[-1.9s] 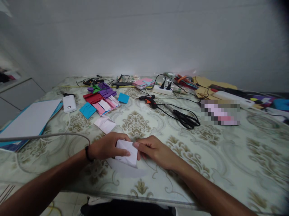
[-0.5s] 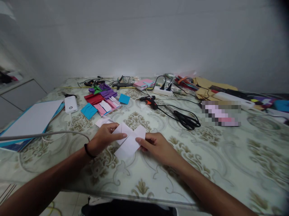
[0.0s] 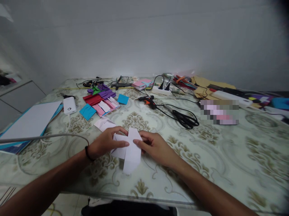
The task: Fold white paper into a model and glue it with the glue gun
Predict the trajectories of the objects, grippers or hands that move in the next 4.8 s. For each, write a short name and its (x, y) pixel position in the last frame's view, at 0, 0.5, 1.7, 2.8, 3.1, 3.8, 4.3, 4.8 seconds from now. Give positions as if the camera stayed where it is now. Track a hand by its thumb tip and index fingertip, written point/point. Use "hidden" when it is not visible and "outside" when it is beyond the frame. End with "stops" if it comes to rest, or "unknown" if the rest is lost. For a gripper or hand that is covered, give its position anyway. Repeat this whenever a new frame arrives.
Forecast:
left hand: (130, 145)/(128, 137) (126, 137)/(126, 137) (128, 140)/(128, 142) (131, 145)/(128, 146) (127, 136)/(124, 137) (132, 143)/(127, 142) (133, 148)/(129, 142) (131, 146)/(129, 139)
right hand: (134, 140)/(136, 145) (138, 140)/(130, 140) (133, 142)/(137, 150) (136, 141)/(131, 138) (136, 150)/(128, 149) (132, 149)/(137, 152) (132, 148)/(134, 136) (134, 138)/(142, 150)

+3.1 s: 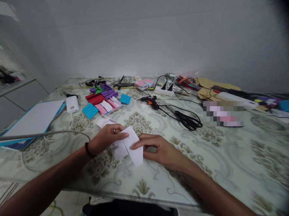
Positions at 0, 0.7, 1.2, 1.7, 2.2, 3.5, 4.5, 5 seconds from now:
white folded paper model: (128, 145) (129, 150) (133, 147) (131, 146) (131, 147) (135, 155) stops
left hand: (129, 135)/(126, 137) (134, 143)/(129, 141) (135, 148)/(131, 142) (134, 145)/(131, 139) (133, 146)/(131, 137) (134, 145)/(132, 151) (133, 145)/(132, 149) (134, 148)/(132, 151)
right hand: (138, 150)/(131, 149) (134, 148)/(139, 152) (135, 148)/(136, 136) (137, 138)/(144, 150) (135, 141)/(144, 152) (134, 142)/(145, 153) (137, 140)/(146, 153) (137, 148)/(149, 156)

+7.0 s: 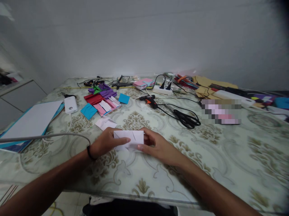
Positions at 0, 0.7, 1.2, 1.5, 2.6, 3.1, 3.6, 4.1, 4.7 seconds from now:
white folded paper model: (129, 140) (132, 147) (132, 152) (135, 160) (129, 150) (127, 152) (127, 151) (126, 150) (126, 148)
black and orange glue gun: (149, 100) (149, 100) (149, 100) (148, 99) (201, 101) (193, 109) (189, 114) (186, 108) (181, 107)
black-handled scissors: (182, 118) (182, 118) (182, 118) (182, 118) (182, 118) (182, 118) (181, 115) (171, 111) (160, 114)
left hand: (131, 141)/(126, 143) (133, 149)/(132, 136) (133, 157)/(136, 134) (134, 162)/(145, 143) (132, 141)/(133, 141) (132, 141)/(129, 145) (132, 142)/(130, 143) (130, 141)/(127, 143) (131, 139)/(125, 138)
right hand: (134, 147)/(134, 141) (133, 149)/(136, 154) (149, 113)/(149, 116) (149, 102)/(151, 100) (193, 106)/(192, 110) unknown

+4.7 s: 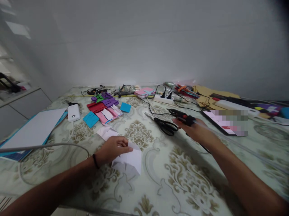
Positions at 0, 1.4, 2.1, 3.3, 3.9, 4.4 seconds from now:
white folded paper model: (128, 159) (131, 158) (130, 154) (128, 149) (132, 153) (132, 154)
black and orange glue gun: (183, 118) (156, 148) (159, 146) (160, 144) (155, 149) (154, 151)
left hand: (133, 150)/(127, 148) (132, 147)/(128, 152) (132, 145)/(124, 149) (127, 137)/(122, 143) (129, 141)/(122, 148) (130, 141)/(121, 148)
right hand: (173, 120)/(179, 127) (148, 151)/(155, 155) (151, 150)/(157, 153) (153, 147)/(158, 151) (147, 151)/(155, 155) (149, 155)/(155, 157)

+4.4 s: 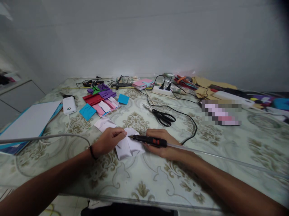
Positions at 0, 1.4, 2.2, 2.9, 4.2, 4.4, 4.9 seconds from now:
black and orange glue gun: (151, 141) (154, 137) (152, 138) (154, 137) (154, 135) stops
right hand: (146, 145)/(152, 146) (147, 140)/(153, 143) (146, 141)/(152, 144) (146, 139)/(152, 143) stops

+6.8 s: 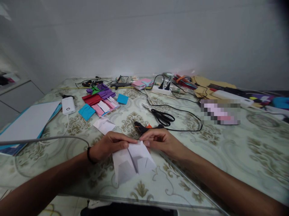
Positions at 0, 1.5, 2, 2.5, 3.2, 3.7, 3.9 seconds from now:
white folded paper model: (133, 159) (133, 153) (134, 151) (134, 154) (134, 156) (130, 159) (129, 163)
left hand: (131, 145)/(136, 145) (131, 142)/(128, 149) (131, 142)/(126, 150) (132, 145)/(127, 152) (132, 144)/(124, 151) (131, 146)/(127, 151) (131, 148)/(129, 152)
right hand: (144, 143)/(140, 142) (131, 150)/(133, 151) (134, 145)/(136, 149) (133, 148)/(140, 154) (135, 140)/(141, 150) (134, 143)/(139, 152) (133, 146)/(140, 154)

